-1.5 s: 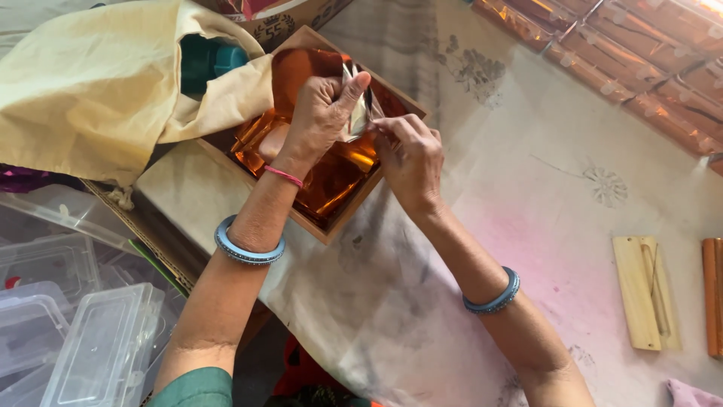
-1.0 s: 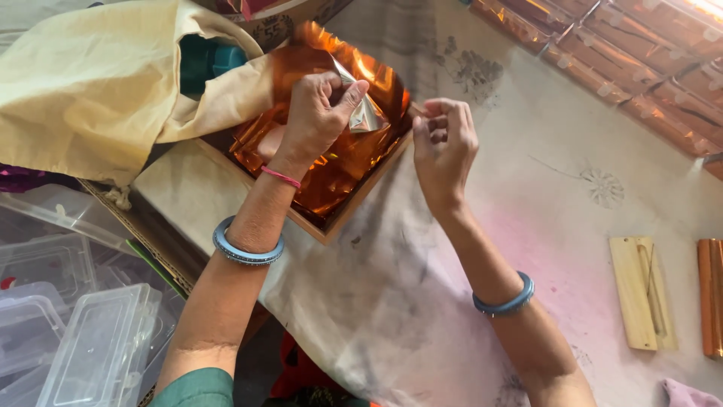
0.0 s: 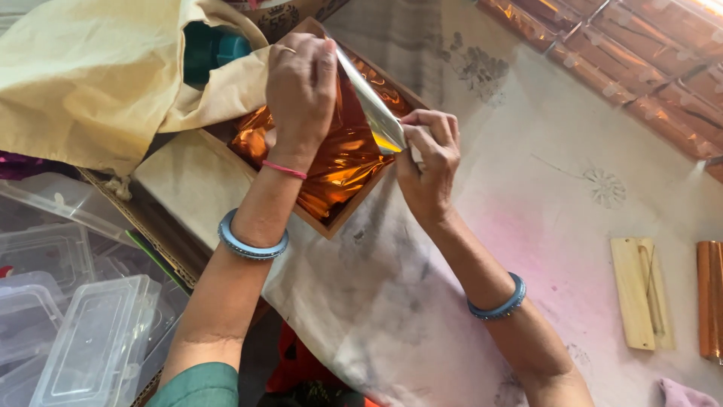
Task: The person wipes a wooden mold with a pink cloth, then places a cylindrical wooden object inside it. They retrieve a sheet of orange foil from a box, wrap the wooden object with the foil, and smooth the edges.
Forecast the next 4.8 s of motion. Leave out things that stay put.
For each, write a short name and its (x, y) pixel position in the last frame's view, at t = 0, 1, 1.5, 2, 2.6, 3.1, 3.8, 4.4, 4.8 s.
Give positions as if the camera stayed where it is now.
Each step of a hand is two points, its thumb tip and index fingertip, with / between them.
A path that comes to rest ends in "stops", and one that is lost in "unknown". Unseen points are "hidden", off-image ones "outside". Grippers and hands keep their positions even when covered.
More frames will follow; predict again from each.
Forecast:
orange and silver foil sheet: (361, 124) (409, 111) (421, 116) (559, 161) (589, 212) (579, 240) (594, 266) (564, 260) (547, 276)
pale pink stone: (281, 136) (281, 136) (359, 143) hidden hidden hidden hidden hidden hidden
left hand: (333, 44)/(331, 62) (366, 98)/(343, 66) (368, 153)/(357, 122) (357, 146)/(347, 136) (592, 213)/(586, 180) (579, 327)/(623, 249) (599, 245)/(634, 246) (574, 230)/(594, 226) (543, 226)/(541, 231)
right hand: (400, 143)/(399, 133) (469, 125)/(463, 141) (491, 123)/(484, 126) (649, 183)/(632, 195) (637, 282)/(622, 285) (635, 293)/(621, 287) (679, 318)/(655, 258) (565, 337)/(597, 292) (587, 298)/(572, 293)

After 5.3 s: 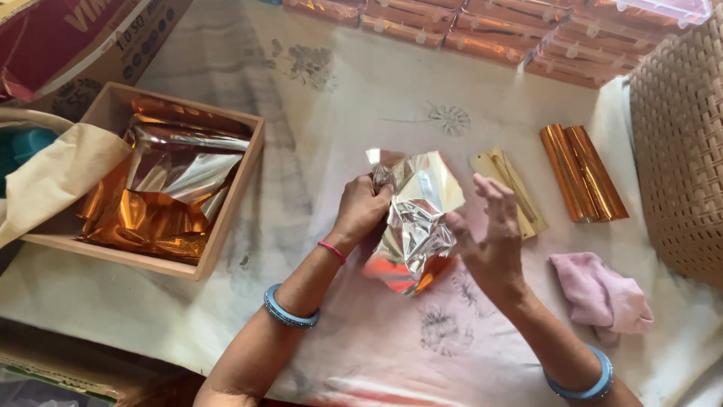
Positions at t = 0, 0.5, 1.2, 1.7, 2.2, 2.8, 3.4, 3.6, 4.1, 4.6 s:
orange and silver foil sheet: (415, 223) (422, 232) (431, 227) (418, 208) (426, 212) (428, 220) (412, 231) (412, 229) (418, 207) (420, 212)
two-piece wooden mold: (511, 192) (511, 192) (511, 192) (511, 192) (511, 192) (511, 192) (511, 192) (507, 182) (518, 184) (525, 175)
left hand: (388, 185)/(382, 197) (391, 185)/(389, 187) (398, 232)/(375, 183) (378, 197)/(375, 167) (456, 179)/(451, 178) (429, 206)/(440, 193) (434, 231)/(437, 188) (436, 232)/(439, 188) (431, 235)/(438, 192) (407, 218)/(442, 193)
right hand: (451, 215)/(477, 176) (424, 208)/(416, 193) (406, 209)/(409, 181) (406, 218)/(397, 193) (400, 233)/(395, 203) (391, 247)/(390, 220) (472, 228)/(476, 221) (497, 199)/(513, 183) (513, 201)/(526, 177) (516, 184)/(538, 155)

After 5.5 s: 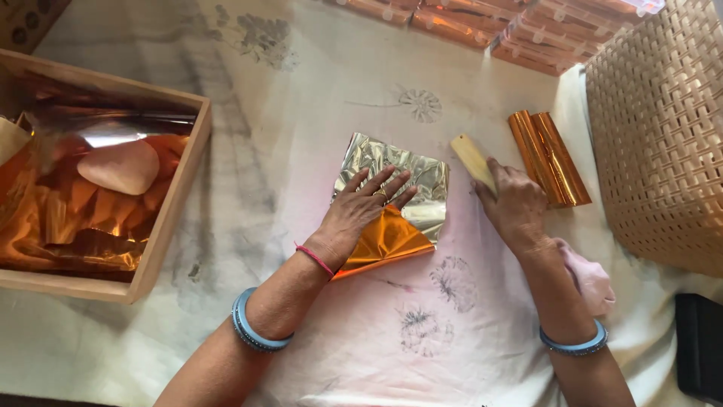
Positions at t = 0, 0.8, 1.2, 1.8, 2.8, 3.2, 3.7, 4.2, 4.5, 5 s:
orange and silver foil sheet: (390, 207) (391, 208) (393, 214) (391, 210) (389, 208) (388, 223) (388, 223) (387, 219) (389, 224) (421, 199)
two-piece wooden mold: (480, 170) (482, 170) (484, 167) (466, 163) (404, 174) (397, 179) (388, 183) (388, 181) (388, 182) (398, 180)
left hand: (380, 206)/(414, 187) (421, 250)/(412, 195) (414, 263)/(416, 195) (410, 246)/(414, 196) (392, 222)/(410, 198) (401, 286)/(415, 241) (387, 280)/(419, 236) (382, 277)/(413, 234) (400, 286)/(408, 238) (373, 183)/(375, 172)
right hand: (473, 183)/(490, 159) (472, 184)/(490, 158) (475, 178)/(492, 159) (465, 184)/(479, 157) (413, 189)/(414, 161) (403, 194)/(405, 164) (392, 197)/(396, 166) (401, 195)/(400, 167) (398, 195)/(398, 168) (403, 200)/(396, 176)

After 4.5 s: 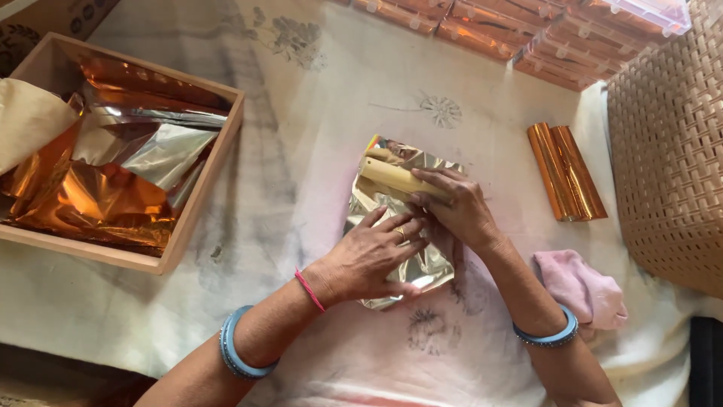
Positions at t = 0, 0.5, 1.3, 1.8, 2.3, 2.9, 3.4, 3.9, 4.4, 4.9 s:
orange and silver foil sheet: (404, 224) (437, 202) (442, 206) (432, 208) (430, 212) (399, 238) (393, 238) (395, 237) (396, 238) (398, 232)
left hand: (411, 286)/(422, 239) (393, 182)/(395, 171) (456, 202)/(462, 184) (419, 272)/(405, 235) (419, 225)/(421, 210) (397, 251)/(400, 218) (395, 194)/(401, 165) (390, 192)/(396, 162) (392, 196)/(401, 166) (393, 198)/(400, 171)
right hand: (416, 197)/(416, 170) (420, 202)/(414, 178) (406, 212)/(408, 178) (408, 220)/(412, 175) (409, 223)/(408, 180) (409, 201)/(409, 174) (412, 199)/(410, 173) (413, 201)/(414, 173) (413, 202)/(415, 173) (455, 161)/(450, 152)

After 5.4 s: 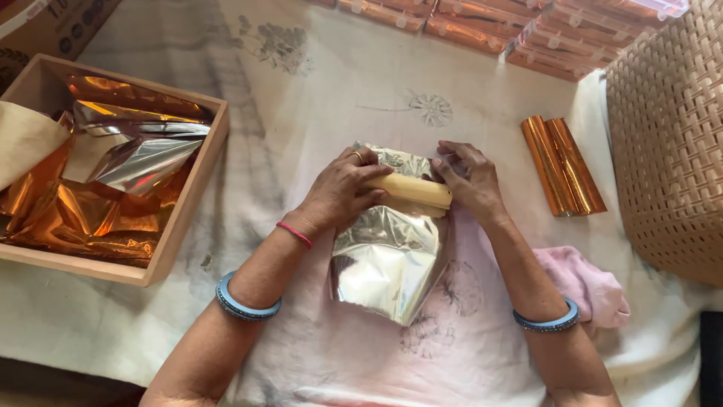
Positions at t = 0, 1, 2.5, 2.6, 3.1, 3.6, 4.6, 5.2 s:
orange and silver foil sheet: (393, 235) (392, 195) (398, 200) (390, 200) (404, 204) (398, 209) (403, 207) (408, 205)
two-piece wooden mold: (407, 191) (399, 185) hidden hidden (391, 191) stops
left hand: (384, 198)/(390, 171) (383, 204)/(391, 174) (379, 195)/(385, 171) (379, 199)/(382, 168) (384, 197)/(392, 174) (381, 198)/(386, 173) (382, 201)/(386, 172) (374, 171)/(372, 148)
right hand: (435, 163)/(441, 144) (425, 168)/(432, 142) (418, 194)/(421, 178) (422, 193)/(421, 177) (420, 195)/(421, 183) (418, 189)/(420, 187) (421, 203)/(418, 192) (421, 206)/(418, 199)

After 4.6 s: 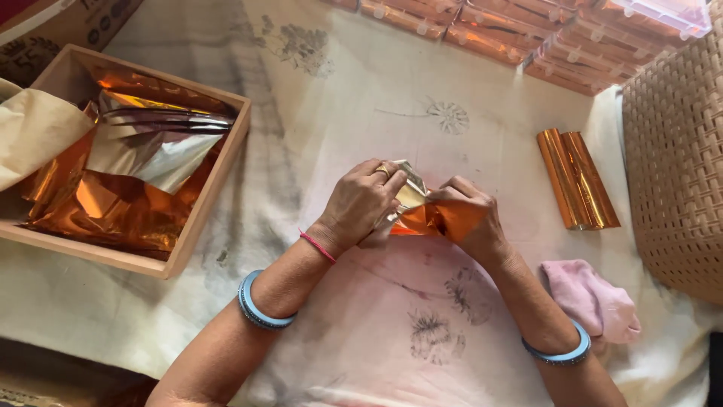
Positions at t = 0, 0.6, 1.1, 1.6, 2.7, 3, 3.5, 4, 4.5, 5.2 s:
orange and silver foil sheet: (416, 211) (421, 210) (419, 197) (414, 200) (434, 191) (425, 200) (445, 208) (409, 238) (423, 209) (412, 210)
left hand: (395, 205)/(401, 176) (389, 174)/(389, 151) (386, 177)/(391, 155) (377, 170)/(383, 137) (361, 180)/(369, 171) (353, 171)/(357, 162) (408, 214)/(427, 203) (405, 209)/(399, 207) (392, 198)/(395, 189) (399, 210)/(399, 199)

